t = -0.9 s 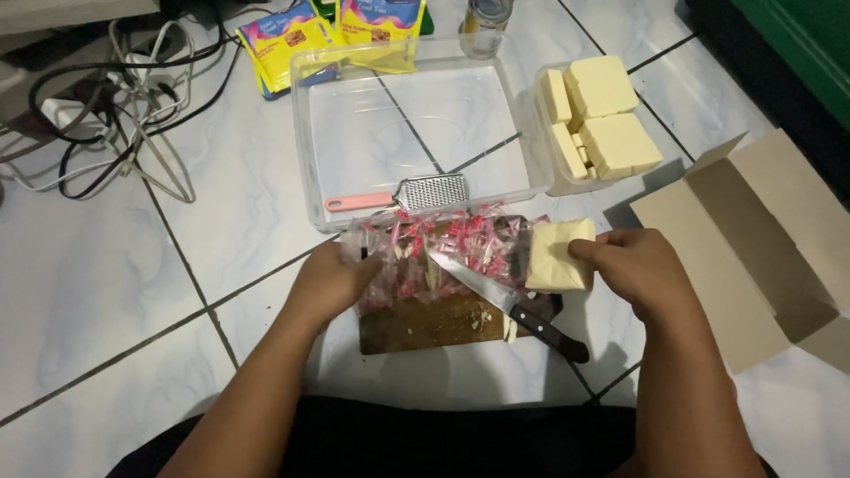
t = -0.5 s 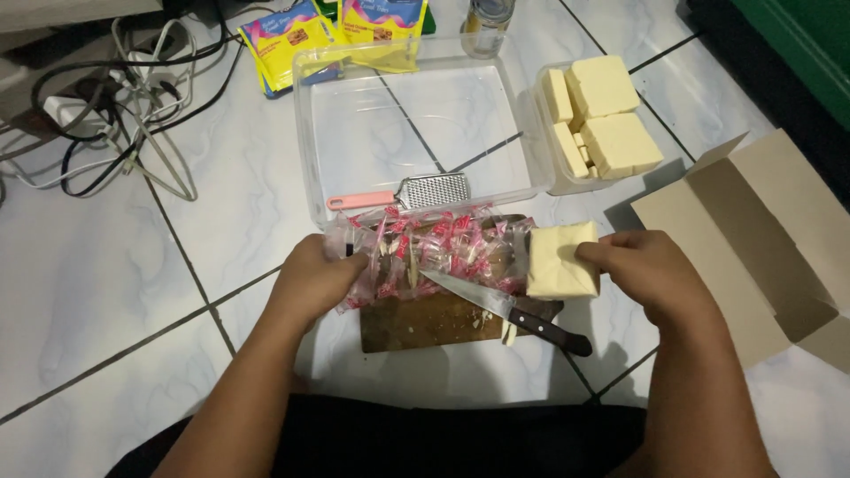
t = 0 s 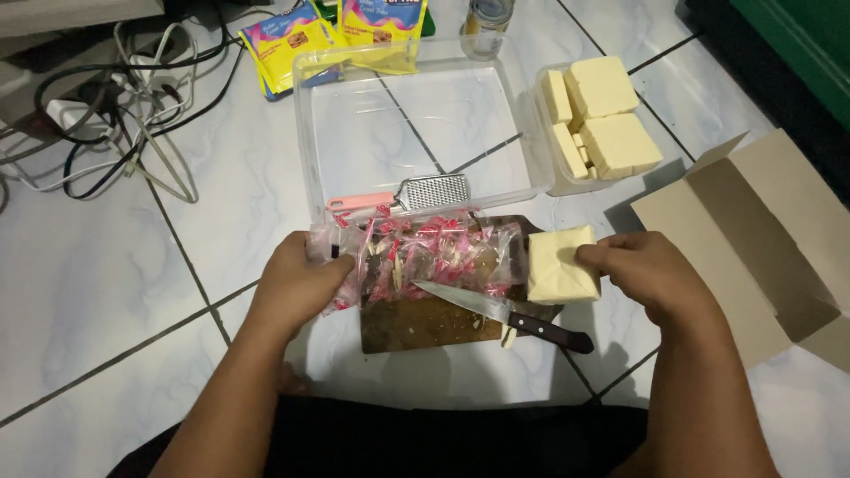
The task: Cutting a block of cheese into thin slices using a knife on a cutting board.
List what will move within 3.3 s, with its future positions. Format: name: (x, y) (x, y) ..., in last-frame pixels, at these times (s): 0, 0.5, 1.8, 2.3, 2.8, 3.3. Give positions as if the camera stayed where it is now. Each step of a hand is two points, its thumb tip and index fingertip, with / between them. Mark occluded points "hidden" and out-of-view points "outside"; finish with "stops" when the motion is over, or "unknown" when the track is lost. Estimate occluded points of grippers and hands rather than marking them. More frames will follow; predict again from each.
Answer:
clear plastic wrapper with pink print: (416, 256) (404, 260) (385, 260) (380, 256) (382, 267) (387, 255)
small pale yellow cheese block: (562, 264) (540, 261) (507, 241) stops
left hand: (347, 258)/(334, 254) (357, 266)/(320, 252) (325, 263)/(300, 254) (314, 263)/(288, 247) (310, 273)/(284, 253) (318, 268)/(294, 244)
right hand: (580, 256)/(590, 273) (539, 253)/(568, 257) (476, 255)/(499, 264) (482, 259)/(487, 261) (495, 293)/(494, 278) (503, 281)/(505, 267)

